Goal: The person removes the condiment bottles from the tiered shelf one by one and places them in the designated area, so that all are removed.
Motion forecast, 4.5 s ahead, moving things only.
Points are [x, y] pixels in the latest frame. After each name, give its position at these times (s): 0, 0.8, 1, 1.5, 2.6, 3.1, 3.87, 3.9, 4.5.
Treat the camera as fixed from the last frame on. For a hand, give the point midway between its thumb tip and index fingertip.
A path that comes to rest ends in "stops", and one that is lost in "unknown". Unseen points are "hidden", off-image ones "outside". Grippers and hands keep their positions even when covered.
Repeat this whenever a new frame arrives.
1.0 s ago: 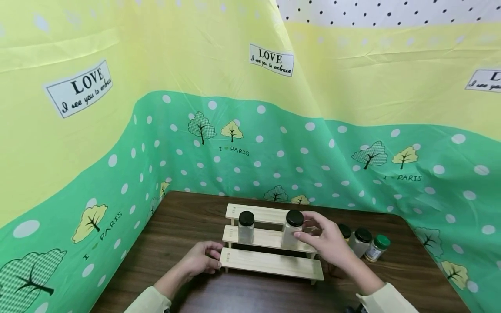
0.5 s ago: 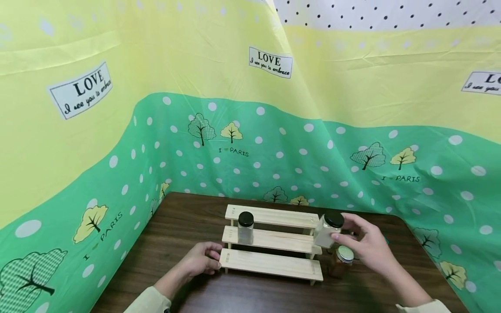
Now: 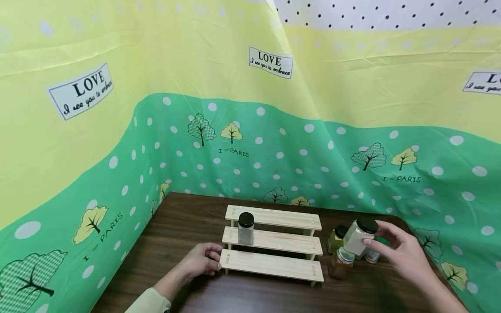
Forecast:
black-lidded glass jar of white powder: [359, 237] [369, 256] [366, 260] [363, 265] stops
right hand: [380, 232] [388, 251] [384, 255] [379, 262] [375, 249] [339, 228] [276, 229] [274, 229] [255, 229]

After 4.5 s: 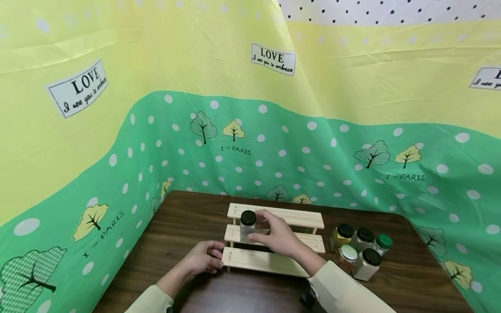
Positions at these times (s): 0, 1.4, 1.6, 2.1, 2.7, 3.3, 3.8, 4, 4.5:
black-lidded glass jar of greyish-white grains: [248, 227] [255, 226] [264, 225] [291, 223] [336, 227] [376, 235] [403, 244] [402, 250] [394, 263]
right hand: [257, 227] [265, 227] [274, 225] [306, 219] [354, 223] [399, 231] [424, 238] [425, 245] [412, 257]

